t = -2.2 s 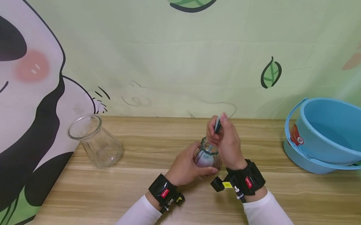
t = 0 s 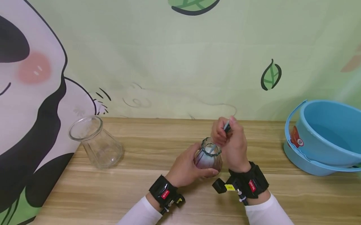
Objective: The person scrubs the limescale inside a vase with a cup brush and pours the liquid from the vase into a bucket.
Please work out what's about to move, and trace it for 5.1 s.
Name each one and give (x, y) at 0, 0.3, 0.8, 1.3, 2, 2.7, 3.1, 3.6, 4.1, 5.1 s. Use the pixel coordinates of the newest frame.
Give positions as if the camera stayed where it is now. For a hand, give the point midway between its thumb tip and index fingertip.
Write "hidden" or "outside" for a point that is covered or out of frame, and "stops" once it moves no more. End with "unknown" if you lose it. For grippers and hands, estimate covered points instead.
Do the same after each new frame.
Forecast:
right hand: (222, 126) (224, 126) (217, 127) (219, 126) (220, 127) (215, 128) (219, 126) (222, 128) (216, 128) (218, 128)

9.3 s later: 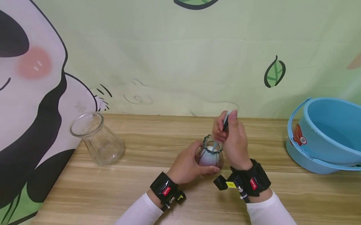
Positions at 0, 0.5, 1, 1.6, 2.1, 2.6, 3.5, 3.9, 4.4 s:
right hand: (221, 120) (218, 121) (213, 123) (221, 121) (223, 122) (217, 126) (227, 123) (219, 127) (219, 124)

